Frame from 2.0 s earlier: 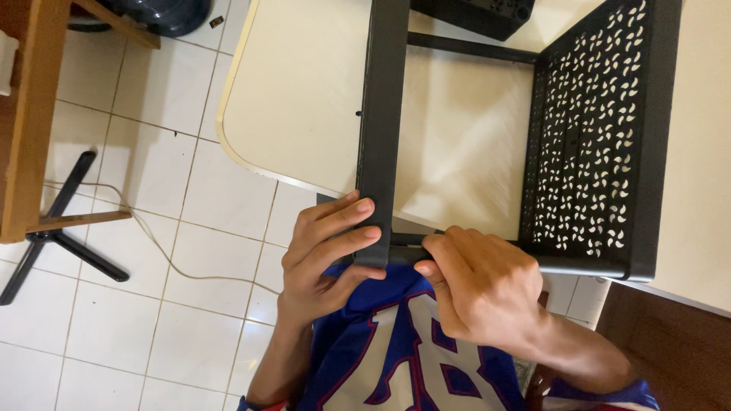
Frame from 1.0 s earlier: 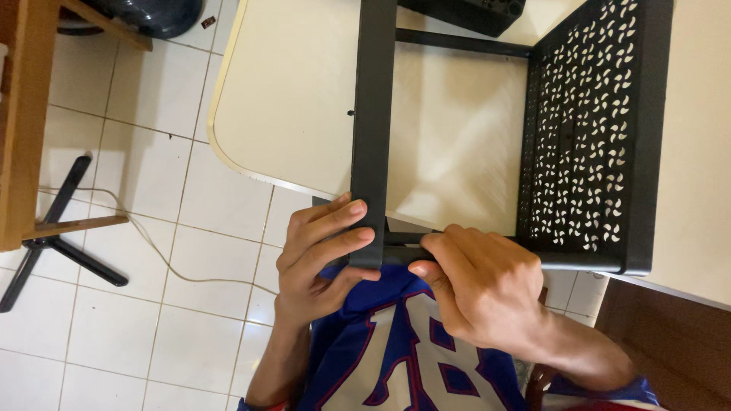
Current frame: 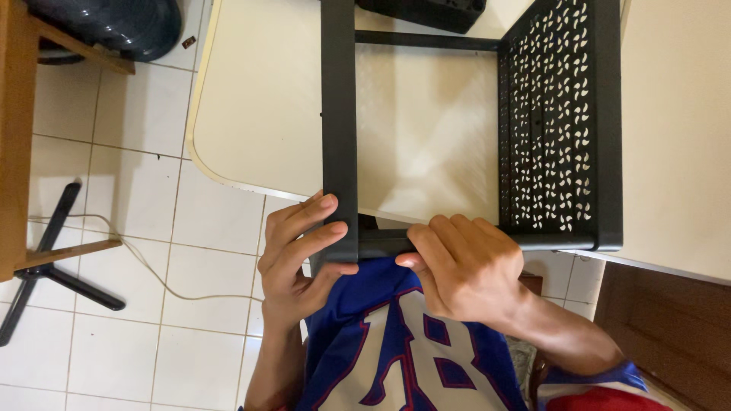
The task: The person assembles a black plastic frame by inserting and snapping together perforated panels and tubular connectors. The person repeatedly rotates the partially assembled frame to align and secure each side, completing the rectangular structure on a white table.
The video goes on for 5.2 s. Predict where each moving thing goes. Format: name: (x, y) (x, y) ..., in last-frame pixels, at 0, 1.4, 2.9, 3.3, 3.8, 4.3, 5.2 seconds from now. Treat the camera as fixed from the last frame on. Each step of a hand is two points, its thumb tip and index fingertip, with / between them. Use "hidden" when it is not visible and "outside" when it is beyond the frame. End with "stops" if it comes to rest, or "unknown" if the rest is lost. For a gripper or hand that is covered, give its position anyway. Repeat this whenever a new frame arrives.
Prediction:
black plastic rack frame with perforated trays and tubes: (475, 126) (479, 126) (459, 121) (457, 123) (457, 121) (462, 119) (463, 118)
right hand: (398, 250)/(420, 238) (400, 250)/(419, 234) (382, 253)/(394, 228) (381, 254)/(390, 227) (380, 253)/(391, 232) (385, 249)/(396, 224) (383, 256)/(395, 229)

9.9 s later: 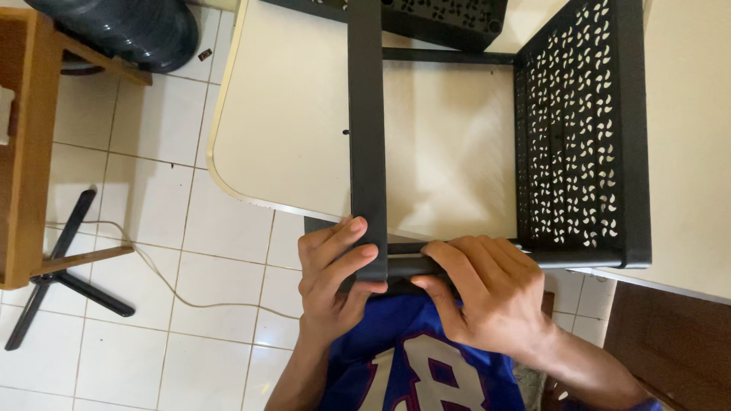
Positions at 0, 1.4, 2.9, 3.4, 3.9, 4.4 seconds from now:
black plastic rack frame with perforated trays and tubes: (498, 138) (501, 140) (459, 130) (468, 133) (469, 131) (455, 132)
left hand: (395, 278)/(373, 247) (384, 271)/(370, 246) (544, 265)/(536, 235) (540, 273)/(522, 249) (551, 265)/(547, 237) (533, 275)/(518, 246)
right hand: (417, 274)/(433, 250) (411, 267)/(430, 244) (587, 268)/(610, 235) (583, 271)/(610, 240) (583, 268)/(608, 239) (570, 273)/(598, 248)

